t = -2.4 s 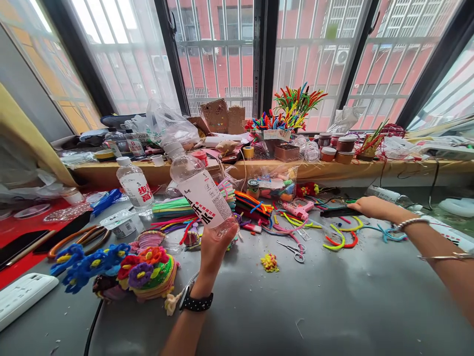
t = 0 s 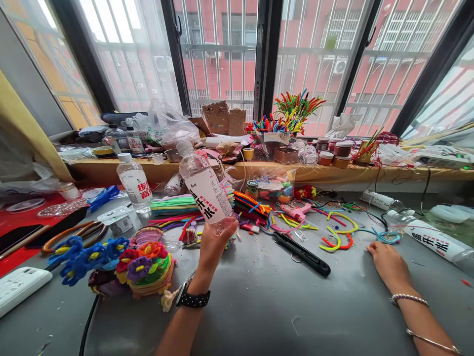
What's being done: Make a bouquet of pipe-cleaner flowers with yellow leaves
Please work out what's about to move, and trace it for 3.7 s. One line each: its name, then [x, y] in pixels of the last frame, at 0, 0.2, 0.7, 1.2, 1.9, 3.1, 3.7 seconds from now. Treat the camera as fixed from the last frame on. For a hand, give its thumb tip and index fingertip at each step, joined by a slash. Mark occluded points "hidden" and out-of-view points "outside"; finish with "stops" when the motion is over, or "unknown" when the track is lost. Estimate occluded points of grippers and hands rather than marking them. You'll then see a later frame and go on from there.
clear water bottle with white label and black characters: [207, 191] [208, 191] [223, 190] [240, 196] [251, 202] [280, 264] [281, 265]
small pile of yellow pipe-cleaner scraps: hidden [372, 245] [382, 254] stops
small beige wad on a stick: [168, 299] [168, 299] [168, 299] [168, 299] [168, 299] hidden [200, 318]
left hand: [237, 222]/[232, 217] [235, 223]/[222, 215] [237, 224]/[224, 216] [246, 231]/[228, 215] [250, 238]/[234, 216] [195, 267]/[200, 261] [202, 265]/[205, 272]
right hand: [370, 244]/[370, 249] [370, 238]/[372, 235] [292, 251]/[290, 244] [249, 272]/[248, 251] [304, 241]/[298, 237] [277, 245]/[277, 247] [280, 238]/[283, 241]

